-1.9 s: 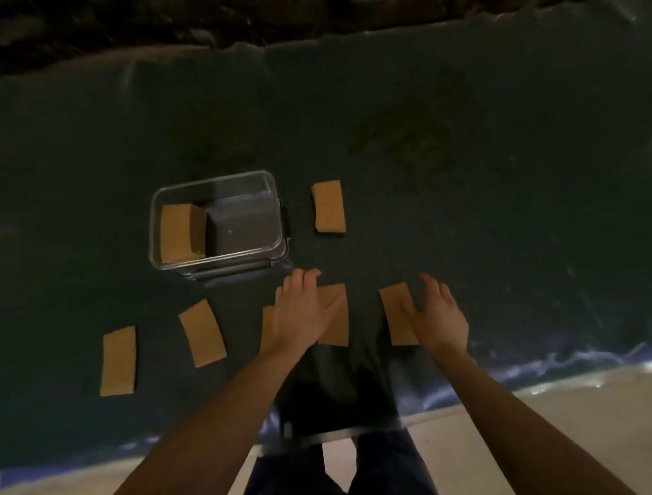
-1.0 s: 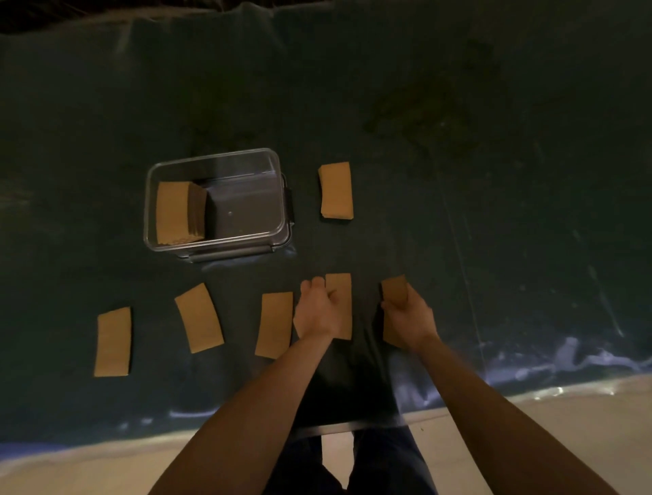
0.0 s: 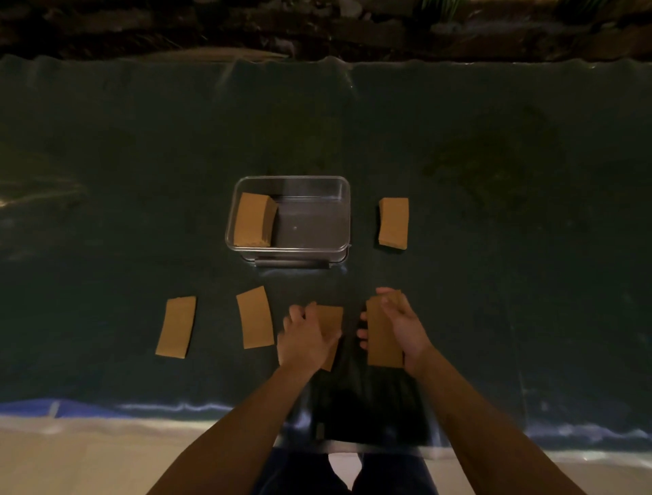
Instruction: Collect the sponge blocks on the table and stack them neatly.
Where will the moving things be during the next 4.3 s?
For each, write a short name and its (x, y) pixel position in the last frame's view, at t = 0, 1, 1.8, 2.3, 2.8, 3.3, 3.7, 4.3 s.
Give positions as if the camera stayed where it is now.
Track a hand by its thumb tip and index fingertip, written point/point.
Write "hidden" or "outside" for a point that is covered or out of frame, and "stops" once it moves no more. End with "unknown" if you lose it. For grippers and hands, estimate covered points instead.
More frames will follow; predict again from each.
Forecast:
tan sponge block: (385, 331) (370, 329) (346, 325) (339, 320) (328, 317) (316, 313) (328, 303) (316, 309)
tan sponge block: (326, 336) (271, 316) (319, 319) hidden hidden hidden hidden hidden
tan sponge block: (177, 327) (177, 327) (177, 327) (177, 327) (177, 327) (177, 327) (180, 326) (226, 322)
left hand: (339, 333)/(315, 307) (271, 317)/(253, 309) (319, 317)/(323, 310) (342, 315)/(328, 291) (331, 366)/(338, 275) (323, 358)/(335, 271) (212, 304)/(187, 290) (234, 299)/(239, 302)
right hand: (383, 299)/(374, 295) (365, 300)/(359, 298) (329, 294)/(332, 289) (333, 296)/(331, 280) (320, 285)/(314, 286) (301, 289)/(296, 282) (323, 286)/(323, 272) (309, 283)/(310, 278)

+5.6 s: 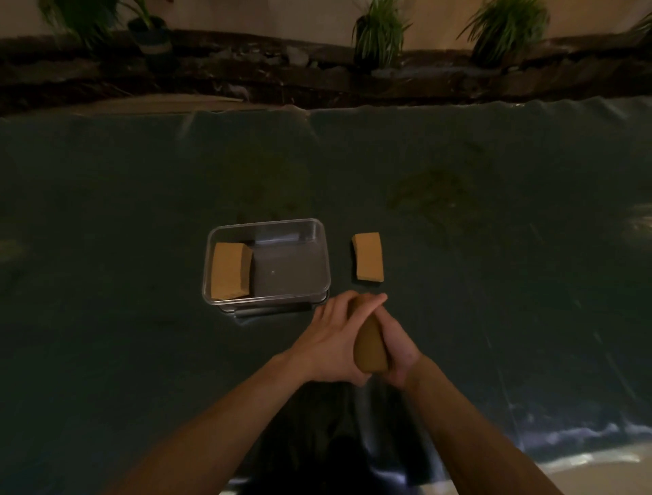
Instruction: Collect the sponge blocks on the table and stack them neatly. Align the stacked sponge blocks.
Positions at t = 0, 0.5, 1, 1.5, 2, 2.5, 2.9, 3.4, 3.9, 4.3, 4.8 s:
tan sponge block: (370, 337) (419, 314) (418, 300) (396, 269) (371, 253) (367, 257) (378, 260) (380, 271) (396, 270) (397, 292) (295, 354)
left hand: (371, 376)/(383, 291) (435, 362)/(442, 283) (425, 337)/(431, 268) (403, 265)/(373, 244) (360, 249)/(354, 248) (362, 249)/(343, 248) (371, 257)/(370, 263) (370, 264)/(352, 259) (365, 260)/(368, 258) (373, 285)/(373, 288) (289, 380)/(283, 346)
right hand: (362, 304)/(343, 313) (400, 323)/(399, 317) (409, 290)/(408, 284) (402, 260)/(399, 259) (377, 246)/(380, 251) (370, 252)/(382, 248) (375, 254)/(381, 256) (382, 268)/(384, 268) (407, 266)/(412, 258) (402, 280)/(401, 274) (279, 362)/(300, 347)

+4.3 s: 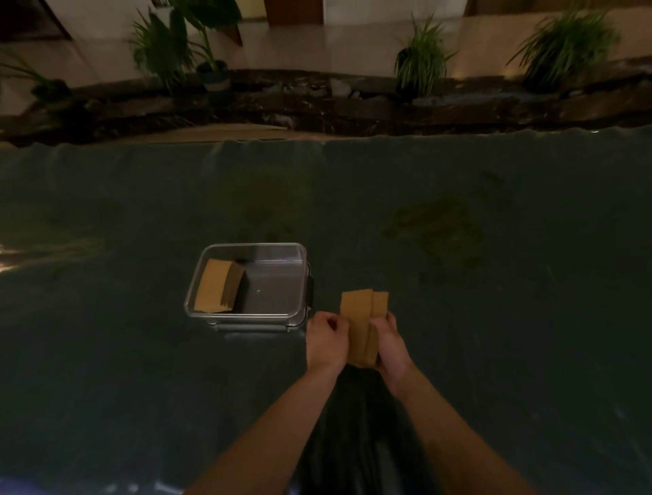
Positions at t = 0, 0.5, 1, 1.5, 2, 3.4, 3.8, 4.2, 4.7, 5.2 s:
tan sponge block: (364, 326) (248, 375) (169, 398) (194, 386) (200, 389) (204, 394) (209, 392) (210, 391) (213, 389) (204, 392)
left hand: (341, 315)/(340, 318) (237, 399)/(242, 365) (158, 381)/(173, 385) (179, 373)/(191, 377) (118, 372)/(135, 355) (191, 414)/(193, 368) (199, 410)/(198, 376) stops
right hand: (367, 314)/(372, 307) (228, 380)/(254, 368) (173, 414)/(171, 372) (194, 405)/(201, 367) (200, 408)/(213, 375) (207, 410)/(221, 382) (205, 405)/(233, 356) (215, 413)/(246, 376) (212, 414)/(247, 374) (199, 416)/(221, 359)

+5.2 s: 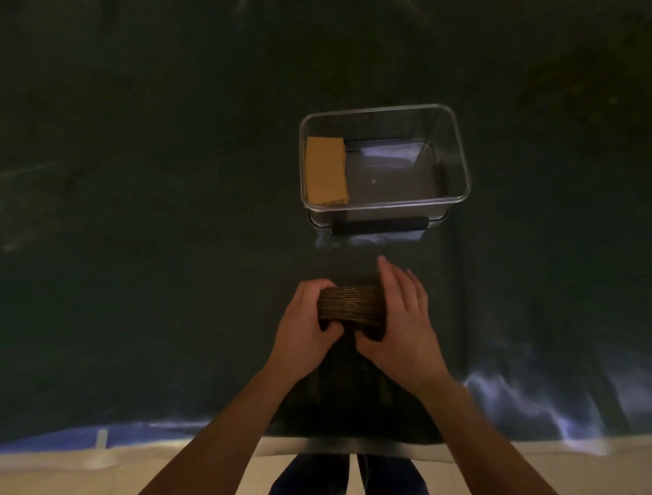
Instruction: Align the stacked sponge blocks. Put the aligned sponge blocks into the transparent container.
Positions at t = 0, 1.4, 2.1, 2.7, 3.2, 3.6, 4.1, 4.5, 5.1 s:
tan sponge block: (354, 305) (353, 308) (351, 304) (367, 229) (534, 103) outside outside outside (507, 11)
left hand: (337, 325)/(337, 286) (360, 338)/(349, 274) (358, 340)/(354, 278) (403, 207)/(392, 181) outside outside (642, 111)/outside (567, 104)/outside (506, 102)/outside
right hand: (359, 333)/(377, 262) (324, 314)/(337, 282) (328, 315)/(337, 283) (349, 254)/(361, 239) outside/(470, 10) outside outside outside outside

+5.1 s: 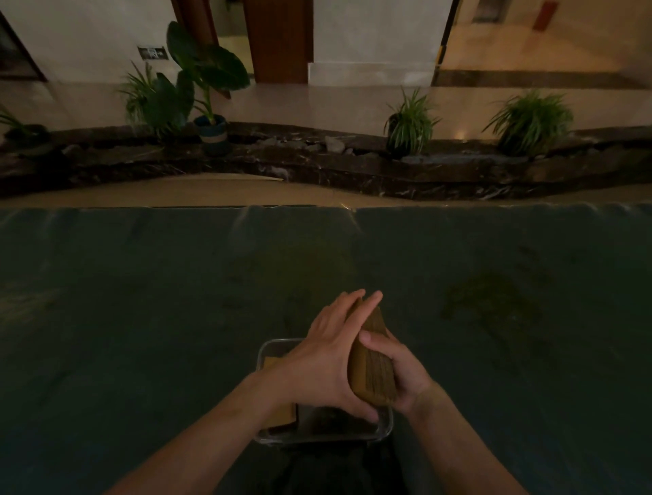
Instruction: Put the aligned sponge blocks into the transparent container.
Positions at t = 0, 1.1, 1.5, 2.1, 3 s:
tan sponge block: (372, 356) (361, 345) (355, 343) (353, 358) (366, 388)
left hand: (379, 414)/(380, 293) (352, 347)/(356, 339) (351, 339)/(344, 340) (348, 349)/(346, 348) (360, 380)/(360, 379)
right hand: (355, 340)/(342, 314) (358, 337)/(349, 298) (350, 331)/(358, 326) (354, 344)/(358, 333) (382, 362)/(379, 357)

